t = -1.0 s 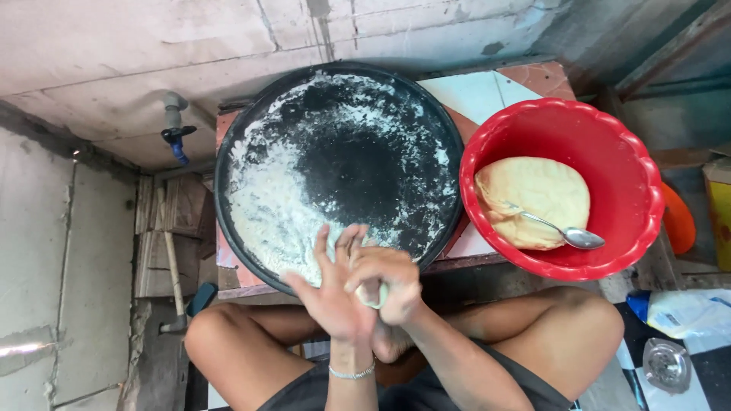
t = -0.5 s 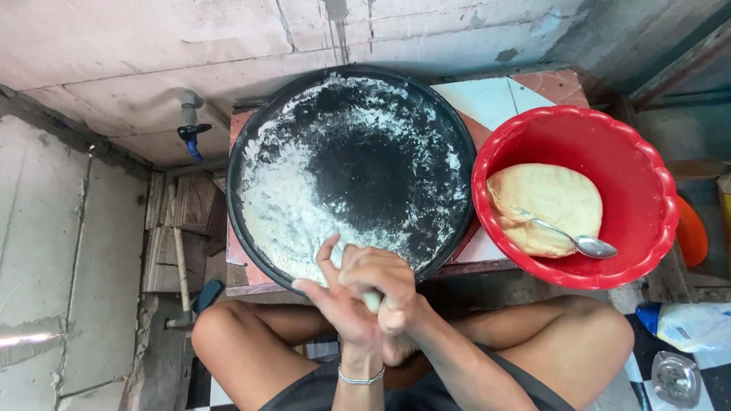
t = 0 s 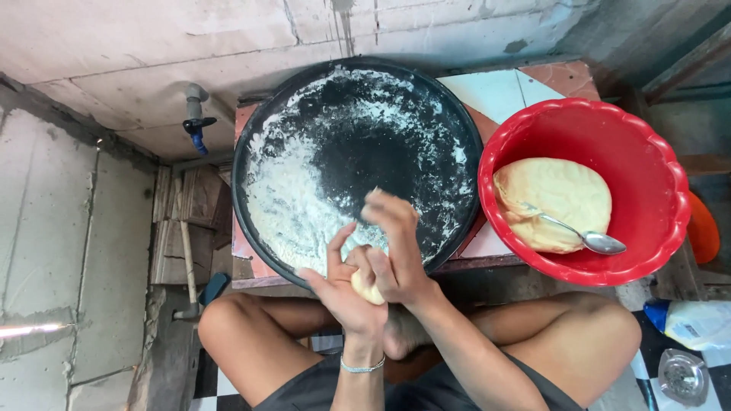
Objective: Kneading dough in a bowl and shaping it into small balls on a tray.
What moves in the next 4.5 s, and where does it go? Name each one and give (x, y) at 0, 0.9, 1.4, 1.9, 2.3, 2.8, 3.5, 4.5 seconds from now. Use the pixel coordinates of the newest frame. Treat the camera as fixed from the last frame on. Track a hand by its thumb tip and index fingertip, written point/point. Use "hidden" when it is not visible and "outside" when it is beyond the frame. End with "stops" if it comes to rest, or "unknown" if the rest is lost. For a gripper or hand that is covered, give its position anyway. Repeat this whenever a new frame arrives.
small pale dough ball: (368, 287) (390, 285) (379, 291) (384, 291) (382, 291) (372, 287) (368, 278) (367, 289)
left hand: (295, 278)/(349, 226) (311, 265)/(353, 219) (314, 274)/(371, 229) (327, 269)/(391, 235) (324, 266)/(362, 208) (305, 271)/(343, 220) (300, 272)/(345, 235) (317, 259)/(361, 222)
right hand: (374, 248)/(364, 210) (412, 261)/(377, 276) (428, 301)/(363, 275) (405, 240)/(391, 211) (443, 264)/(385, 285) (417, 283)/(341, 264) (419, 281)/(359, 268) (362, 242)/(363, 211)

